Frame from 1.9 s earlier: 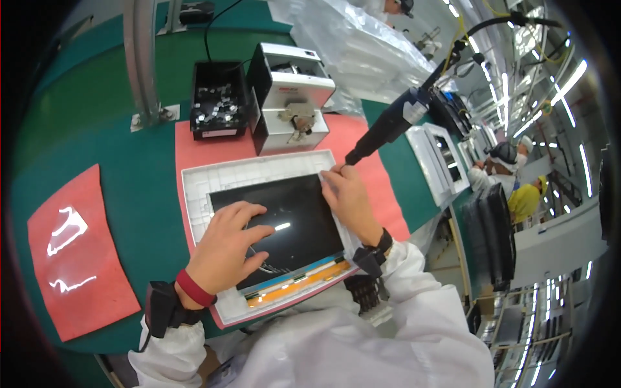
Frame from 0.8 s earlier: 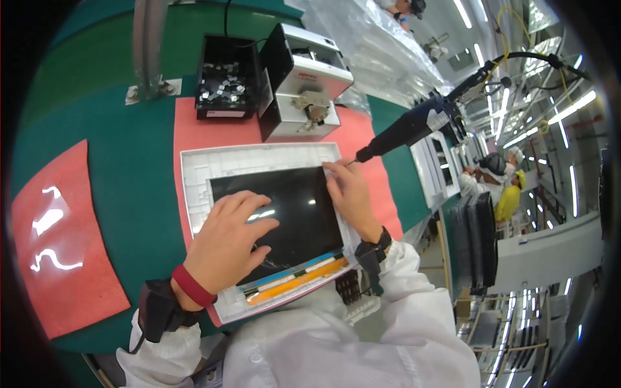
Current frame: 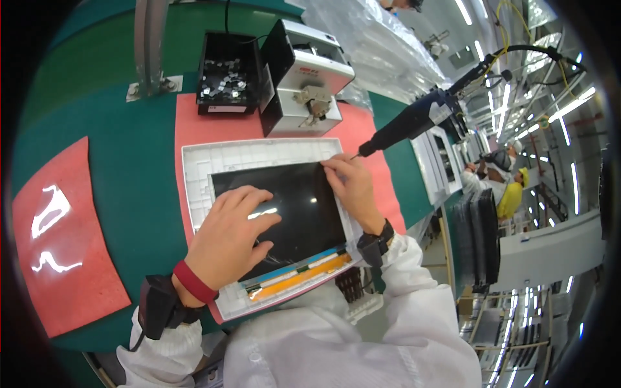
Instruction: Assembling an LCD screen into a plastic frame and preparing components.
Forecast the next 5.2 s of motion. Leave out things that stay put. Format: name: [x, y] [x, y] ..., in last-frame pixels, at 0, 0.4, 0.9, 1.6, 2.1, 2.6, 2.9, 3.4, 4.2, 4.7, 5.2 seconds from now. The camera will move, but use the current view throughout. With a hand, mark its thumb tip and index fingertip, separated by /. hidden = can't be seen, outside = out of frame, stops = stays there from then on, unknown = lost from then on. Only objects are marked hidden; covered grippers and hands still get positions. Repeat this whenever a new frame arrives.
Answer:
left hand: [266, 244]/[274, 222] [268, 243]/[278, 220] [265, 248]/[279, 223] [288, 274]/[315, 242] [309, 173]/[313, 162] [309, 172]/[315, 162] [309, 171]/[314, 163] [306, 170]/[310, 162] [308, 164]/[310, 159] [299, 185]/[301, 185] [282, 212]/[283, 212]
right hand: [329, 171]/[327, 163] [335, 168]/[335, 163] [338, 175]/[336, 169] [342, 159]/[337, 156] [345, 162]/[341, 159] [342, 161]/[339, 157] [342, 161]/[339, 158] [344, 161]/[340, 158] [343, 160]/[338, 157] [342, 161]/[339, 157] [348, 187]/[349, 180]

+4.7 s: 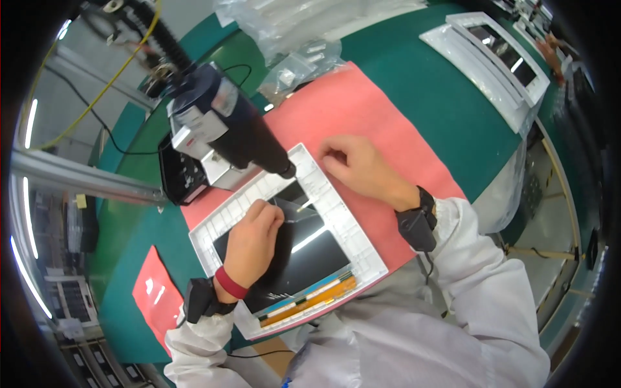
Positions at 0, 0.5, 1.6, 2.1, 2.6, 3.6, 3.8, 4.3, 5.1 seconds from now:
clear protective film: [286, 242] [284, 244] [251, 279] [221, 323] [255, 331] hidden hidden hidden hidden
left hand: [279, 221]/[278, 221] [269, 254]/[268, 254] [194, 320]/[199, 323] [165, 348]/[163, 337] [215, 347]/[207, 338] [201, 311]/[211, 313] [208, 315]/[216, 316] [215, 314]/[219, 316] [246, 328]/[241, 303]
right hand: [328, 160]/[325, 156] [335, 197]/[333, 188] [333, 204]/[323, 159] [332, 205]/[320, 164] [302, 367]/[261, 330] [485, 186]/[484, 181] [481, 193]/[488, 181] [487, 185]/[484, 177] [478, 199]/[481, 195]

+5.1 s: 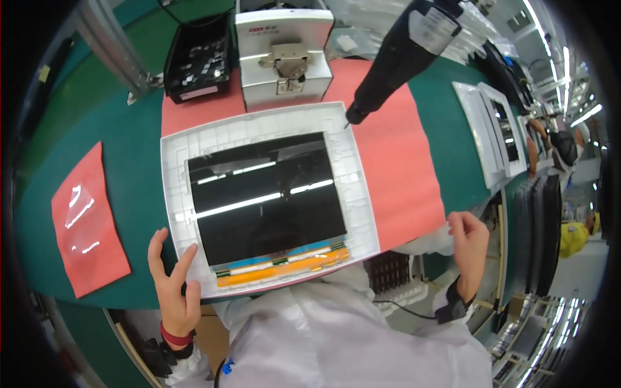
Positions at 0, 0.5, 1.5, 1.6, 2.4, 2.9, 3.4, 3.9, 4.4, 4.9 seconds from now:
left hand: [191, 284]/[193, 249] [205, 278]/[208, 248] [199, 283]/[207, 253] [199, 282]/[208, 253] [198, 231]/[196, 197] [174, 83]/[181, 70] [208, 71]/[227, 52] [200, 48]/[198, 50] [208, 51]/[204, 52] [151, 55]/[153, 64]
right hand: [453, 218]/[454, 217] [355, 202]/[372, 148] unknown

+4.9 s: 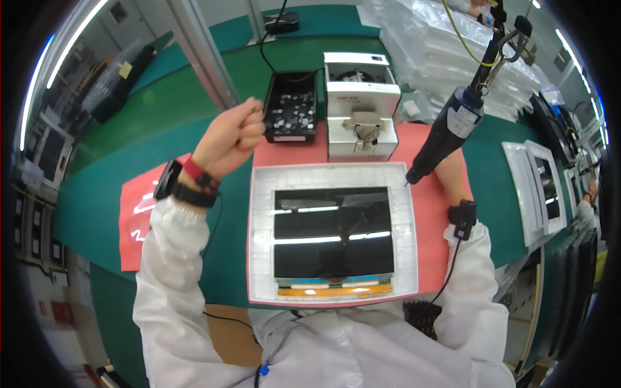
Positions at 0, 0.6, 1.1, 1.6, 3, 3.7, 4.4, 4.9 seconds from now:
small metal clip: hidden hidden [271, 198] [271, 201] [289, 190] stops
left hand: [253, 100]/[255, 109] [255, 181]/[263, 191] [269, 192]/[274, 209] [268, 193]/[276, 207] [234, 171]/[237, 186] [236, 172]/[238, 188] [227, 169]/[229, 182] [227, 170]/[231, 182]
right hand: [432, 141]/[429, 148] [312, 208]/[313, 205] [283, 203]/[278, 195] [284, 201]/[277, 193] [302, 194]/[299, 188] [303, 193]/[303, 189] [311, 202]/[305, 196] [324, 212]/[305, 201]

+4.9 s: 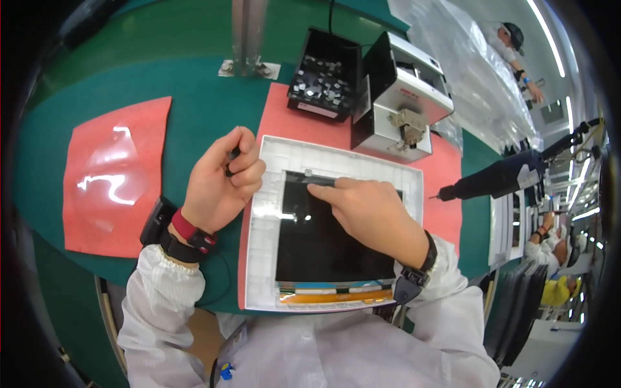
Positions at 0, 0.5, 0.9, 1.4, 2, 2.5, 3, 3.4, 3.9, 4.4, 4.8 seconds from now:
handful of small metal clips: [232, 161] hidden hidden hidden hidden [290, 210] [286, 210] [295, 214] [307, 220] hidden hidden
small metal clip: hidden hidden hidden [323, 226] [322, 204] [323, 212] [325, 216] [333, 236] [375, 183] [355, 180] [352, 182]
left hand: [236, 131]/[240, 150] [281, 176]/[292, 178] [321, 228]/[334, 230] [316, 222]/[332, 230] [313, 201]/[314, 207] [319, 218]/[318, 210] [319, 216]/[321, 211] [326, 229]/[330, 242] [311, 222]/[315, 220] [318, 220]/[326, 241] [324, 221]/[324, 249]
right hand: [340, 207]/[318, 190] [367, 197]/[357, 186] [334, 242]/[325, 224] [330, 228]/[329, 222] [327, 208]/[327, 201] [333, 217]/[332, 208] [333, 218]/[328, 206] [341, 239]/[334, 227] [380, 187]/[380, 181] [360, 186]/[361, 179] [358, 186]/[360, 181]

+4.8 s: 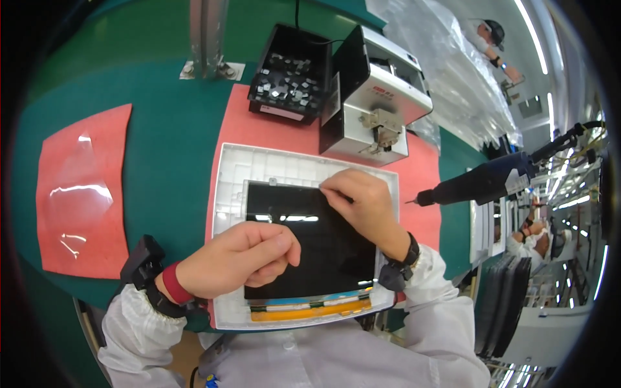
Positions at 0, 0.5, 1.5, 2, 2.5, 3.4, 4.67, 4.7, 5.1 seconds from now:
handful of small metal clips: hidden hidden [270, 256] hidden hidden hidden [276, 244] [270, 256] [274, 253]
small metal clip: hidden hidden [282, 242] [295, 234] [299, 243] [367, 192] stops
left hand: [290, 236]/[292, 265] [291, 239]/[292, 265] [263, 199]/[313, 228] [292, 233]/[300, 241] [291, 238]/[301, 248] [270, 238]/[270, 263] [273, 249]/[288, 247] [272, 245]/[289, 245] [261, 197]/[314, 222]
right hand: [329, 192]/[330, 186] [330, 190]/[332, 185] [296, 248]/[286, 230] [304, 230]/[302, 224] [312, 242]/[309, 232] [372, 197]/[372, 192] [369, 195]/[369, 190] [369, 194]/[370, 190] [307, 249]/[299, 234]

